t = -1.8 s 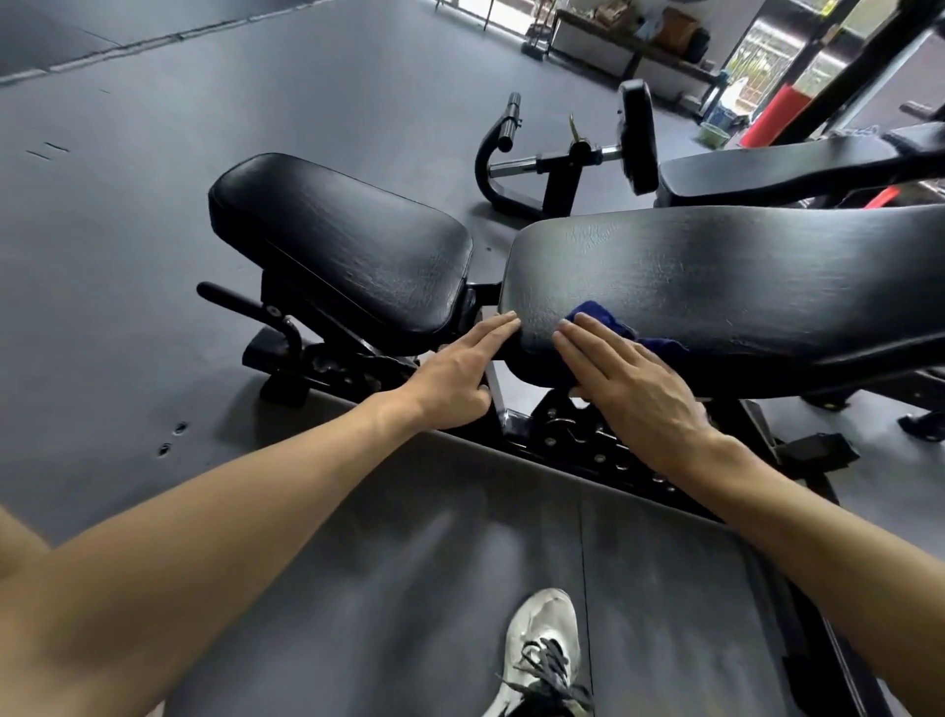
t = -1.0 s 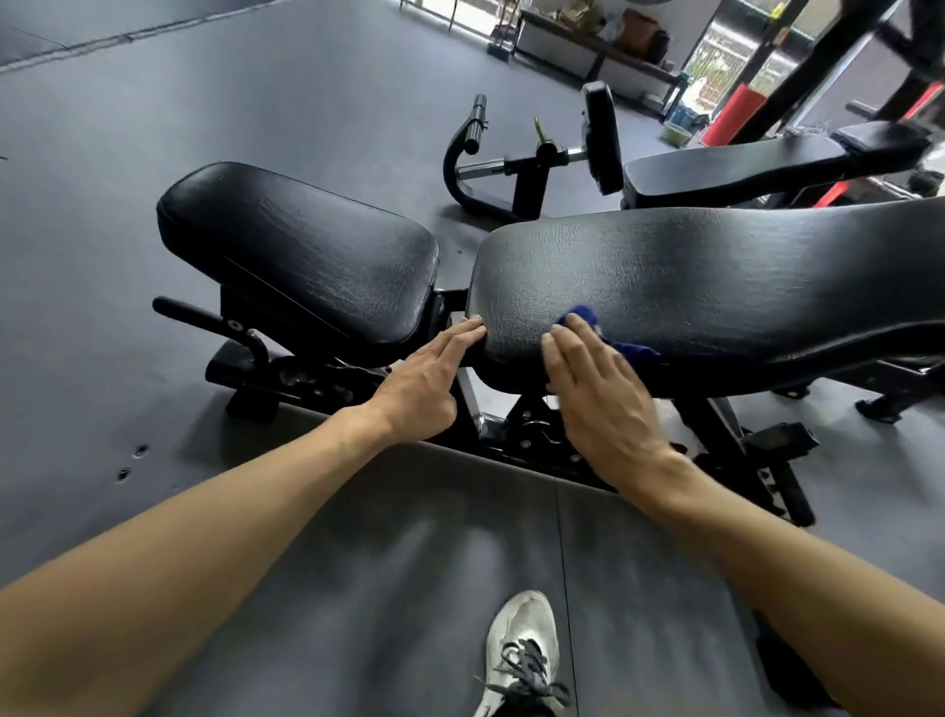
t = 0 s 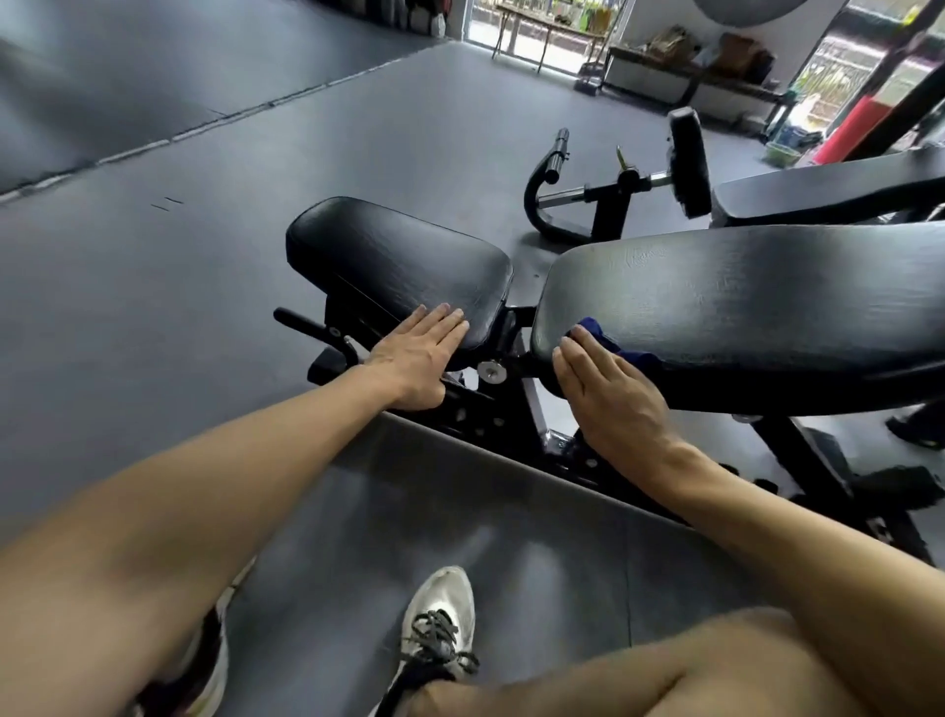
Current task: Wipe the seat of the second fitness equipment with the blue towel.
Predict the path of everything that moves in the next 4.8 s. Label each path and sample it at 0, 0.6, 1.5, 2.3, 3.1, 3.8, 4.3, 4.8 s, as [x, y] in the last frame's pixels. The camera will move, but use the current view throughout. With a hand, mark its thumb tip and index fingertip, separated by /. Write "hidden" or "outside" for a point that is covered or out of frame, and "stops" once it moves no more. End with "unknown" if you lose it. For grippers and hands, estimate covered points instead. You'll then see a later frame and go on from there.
blue towel: [602, 343] [479, 336] [459, 342] [386, 331] [341, 266] [351, 264] [404, 310] [330, 255]
left hand: [437, 378]/[464, 316] [365, 346]/[394, 287] [348, 323]/[412, 290] [333, 304]/[403, 288] [295, 267]/[350, 230] [288, 260]/[344, 221] [275, 256]/[338, 217] [273, 264]/[289, 236]
right hand: [591, 382]/[568, 346] [455, 359]/[464, 327] [432, 357]/[461, 338] [342, 333]/[392, 332] [306, 285]/[325, 249] [316, 278]/[330, 235] [365, 315]/[381, 279] [307, 288]/[324, 252]

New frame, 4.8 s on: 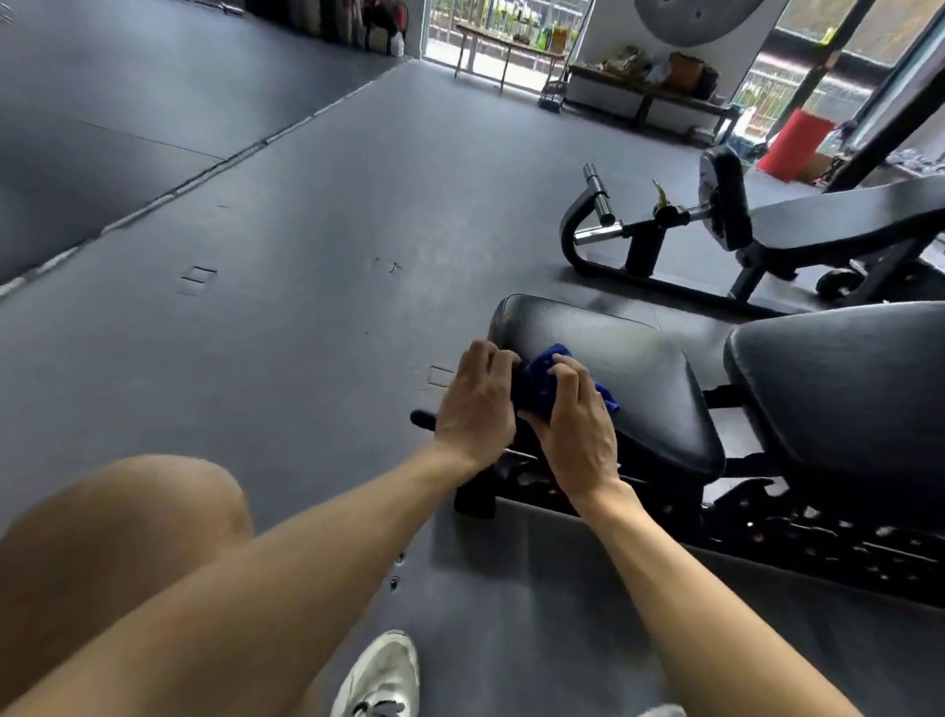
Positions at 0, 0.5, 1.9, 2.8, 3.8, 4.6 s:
blue towel: [555, 380] [560, 390] [527, 341] [495, 325] [513, 332] [524, 306]
left hand: [498, 398]/[512, 364] [582, 425]/[549, 398] [519, 331]/[516, 313] [494, 364]/[541, 311] [509, 346]/[524, 323] [509, 317]/[535, 309]
right hand: [524, 417]/[552, 379] [580, 456]/[563, 369] [558, 356]/[553, 329] [537, 384]/[544, 346] [555, 378]/[546, 356] [539, 369]/[550, 358]

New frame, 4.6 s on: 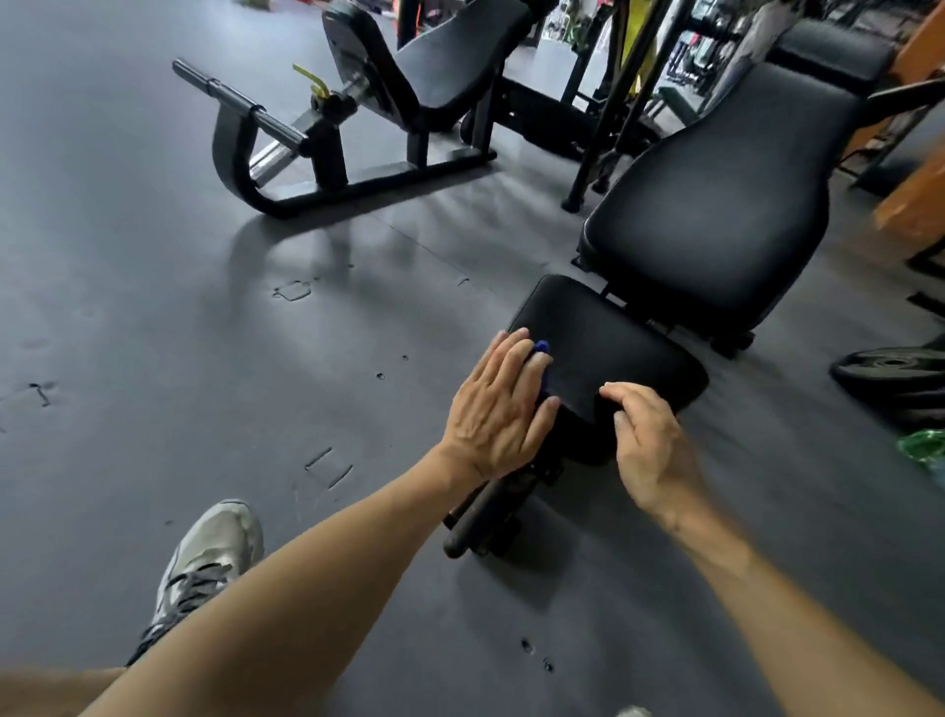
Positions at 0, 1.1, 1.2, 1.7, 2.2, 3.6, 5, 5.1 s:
blue towel: [537, 364] [497, 332] [493, 334] [492, 349] [496, 349] [512, 370] [510, 322] [508, 332]
left hand: [553, 391]/[538, 355] [516, 340]/[510, 347] [523, 354]/[511, 349] [485, 391]/[515, 340] [473, 403]/[502, 346] [494, 393]/[520, 361] [508, 315]/[533, 306] [506, 330]/[530, 320]
right hand: [619, 415]/[600, 392] [507, 440]/[550, 349] [500, 450]/[547, 348] [517, 438]/[550, 346] [535, 404]/[548, 342] [524, 409]/[554, 341] [467, 342]/[554, 306] [469, 341]/[554, 305]

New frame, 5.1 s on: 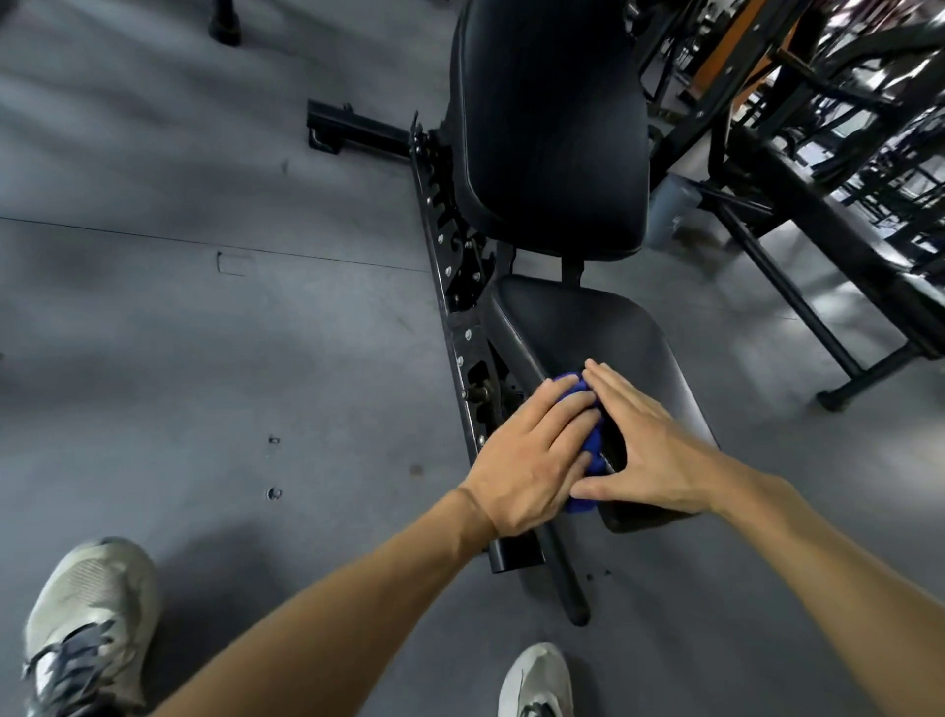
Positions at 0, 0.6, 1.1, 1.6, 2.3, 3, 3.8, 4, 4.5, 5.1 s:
blue towel: [582, 441] [533, 372] [517, 345] [518, 327] [509, 345] [484, 285] [502, 191] [494, 183] [476, 112] [467, 129]
left hand: [588, 446]/[588, 408] [528, 366]/[538, 337] [517, 337]/[524, 315] [514, 314]/[516, 293] [508, 365]/[504, 324] [488, 281]/[505, 202] [481, 225]/[514, 197] [471, 219]/[503, 186] [464, 145]/[467, 91] [460, 127]/[448, 110]
right hand: [568, 492]/[584, 364] [561, 390]/[562, 341] [548, 386]/[552, 335] [546, 387]/[551, 333] [536, 423]/[561, 347] [562, 358]/[555, 283] [519, 265]/[528, 217] [521, 239]/[519, 184] [506, 192]/[499, 129] [502, 164]/[486, 111]

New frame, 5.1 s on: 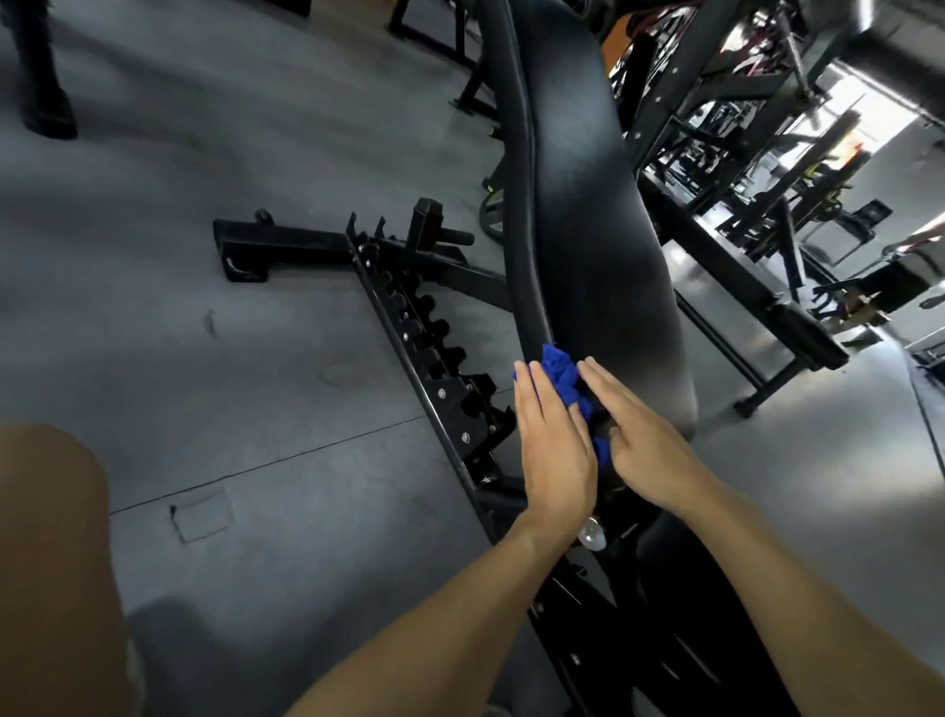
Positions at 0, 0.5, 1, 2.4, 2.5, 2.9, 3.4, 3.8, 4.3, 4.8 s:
blue towel: [569, 396] [531, 457] [549, 425] [570, 425] [570, 439] [564, 338] [581, 425] [556, 293] [552, 322] [542, 290]
left hand: [563, 397]/[528, 360] [561, 465]/[548, 434] [535, 468]/[546, 429] [551, 455]/[564, 434] [553, 470]/[571, 445] [544, 356]/[557, 333] [546, 463]/[585, 425] [535, 310]/[550, 284] [520, 339]/[554, 316] [500, 343]/[542, 292]
right hand: [617, 433]/[583, 367] [601, 455]/[581, 379] [597, 457]/[581, 381] [609, 439]/[588, 366] [610, 437]/[586, 369] [613, 435]/[591, 359] [611, 433]/[603, 360] [566, 386]/[588, 314] [558, 390]/[585, 305] [552, 348]/[578, 277]

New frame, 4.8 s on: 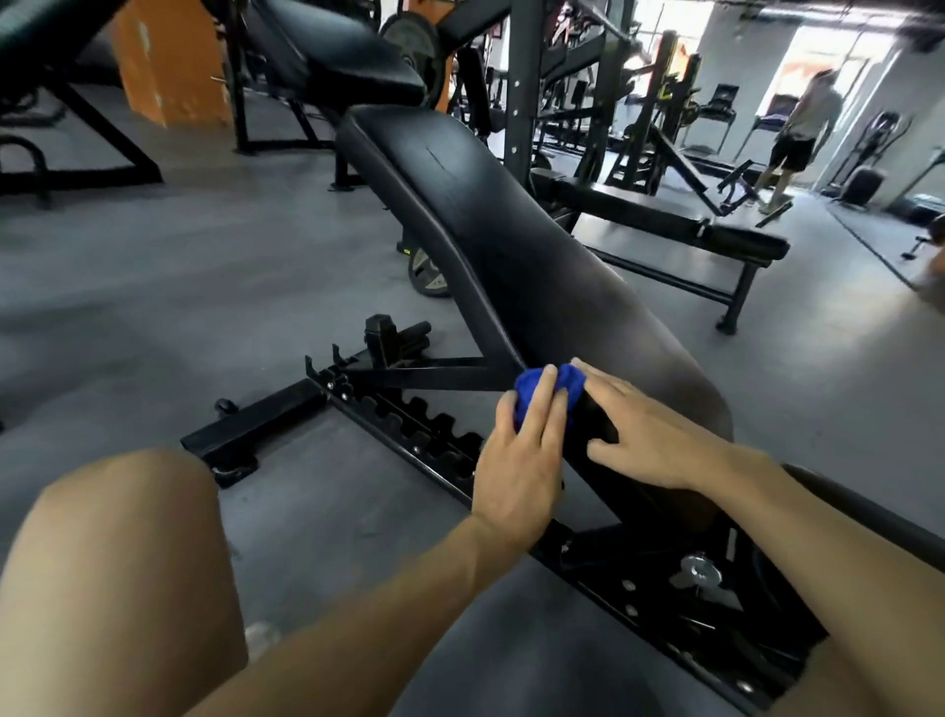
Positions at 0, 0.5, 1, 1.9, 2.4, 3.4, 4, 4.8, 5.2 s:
blue towel: [548, 392] [509, 329] [511, 337] [505, 353] [481, 286] [449, 232] [453, 236] [380, 148] [386, 153]
left hand: [536, 461]/[549, 393] [542, 352]/[560, 332] [502, 390]/[515, 337] [503, 409]/[516, 340] [484, 309]/[482, 271] [450, 249]/[453, 216] [449, 257]/[457, 223] [377, 166]/[371, 138] [380, 166]/[381, 138]
right hand: [587, 443]/[572, 362] [575, 384]/[564, 320] [563, 359]/[556, 311] [543, 338]/[534, 298] [503, 346]/[504, 286] [457, 313]/[466, 224] [442, 291]/[469, 217] [406, 250]/[432, 171] [383, 230]/[405, 147]

